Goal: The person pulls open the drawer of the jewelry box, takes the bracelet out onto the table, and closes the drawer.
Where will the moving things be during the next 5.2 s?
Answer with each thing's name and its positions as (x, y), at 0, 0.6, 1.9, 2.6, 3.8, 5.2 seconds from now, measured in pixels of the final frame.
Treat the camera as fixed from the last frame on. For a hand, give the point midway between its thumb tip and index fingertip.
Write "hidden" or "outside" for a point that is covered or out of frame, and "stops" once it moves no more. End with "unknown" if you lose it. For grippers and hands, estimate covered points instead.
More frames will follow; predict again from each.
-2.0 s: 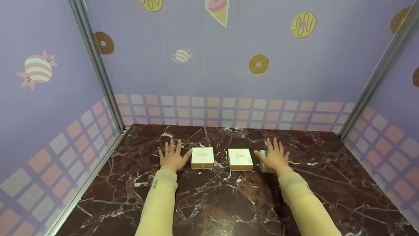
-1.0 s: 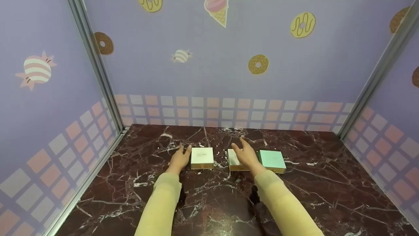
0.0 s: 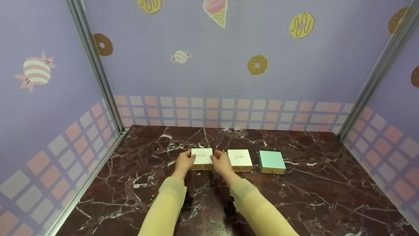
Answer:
cream jewelry box with drawer: (202, 158) (202, 160) (204, 166) (207, 171) (217, 184) (230, 192)
left hand: (190, 149) (191, 152) (191, 157) (194, 163) (207, 179) (222, 185)
right hand: (212, 150) (210, 158) (211, 162) (214, 167) (223, 176) (232, 175)

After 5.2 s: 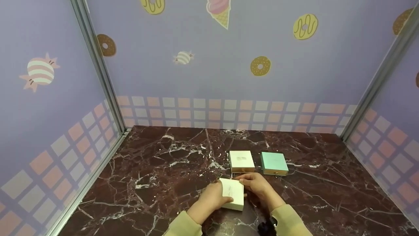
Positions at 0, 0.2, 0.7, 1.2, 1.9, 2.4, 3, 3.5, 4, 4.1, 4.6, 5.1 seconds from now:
left hand: (224, 187) (224, 187) (223, 186) (223, 185) (226, 187) (230, 187) stops
right hand: (234, 177) (235, 176) (244, 183) (241, 188) (244, 189) (244, 189) (244, 189) (246, 189) (246, 191) stops

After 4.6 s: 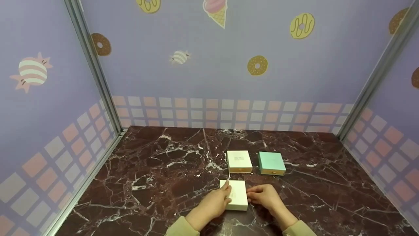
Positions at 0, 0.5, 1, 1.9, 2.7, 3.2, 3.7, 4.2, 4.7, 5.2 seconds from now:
right hand: (244, 191) (245, 192) (247, 192) (250, 192) (253, 193) (255, 193) (257, 193) (259, 193) stops

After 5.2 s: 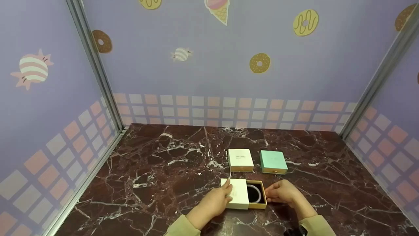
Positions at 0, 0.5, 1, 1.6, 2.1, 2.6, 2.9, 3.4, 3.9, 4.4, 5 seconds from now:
right hand: (263, 192) (264, 192) (265, 192) (266, 192) (267, 192) (267, 192) (268, 187) (264, 176) (259, 178) (255, 184) (254, 185)

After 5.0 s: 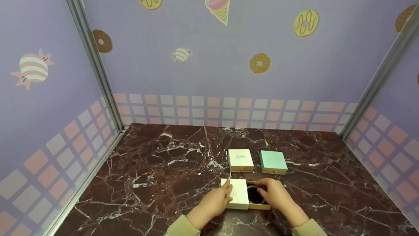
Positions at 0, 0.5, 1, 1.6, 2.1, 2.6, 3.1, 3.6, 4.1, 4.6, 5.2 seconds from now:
pale translucent bangle bracelet: (255, 194) (256, 194) (257, 194) (258, 194) (259, 193) (262, 191) (273, 188) (284, 188) (289, 191) stops
right hand: (254, 185) (254, 181) (256, 182) (258, 182) (258, 181) (262, 180) (273, 178) (284, 179) (289, 182) stops

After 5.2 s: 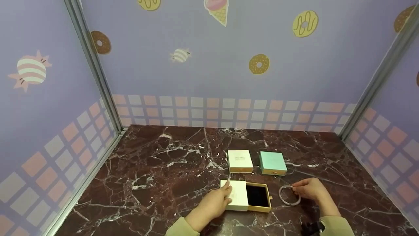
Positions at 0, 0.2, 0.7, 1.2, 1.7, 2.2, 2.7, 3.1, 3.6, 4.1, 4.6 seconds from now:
right hand: (290, 185) (291, 185) (291, 187) (290, 187) (291, 187) (292, 186) (289, 181) (282, 180) (275, 184) (269, 187) (266, 190)

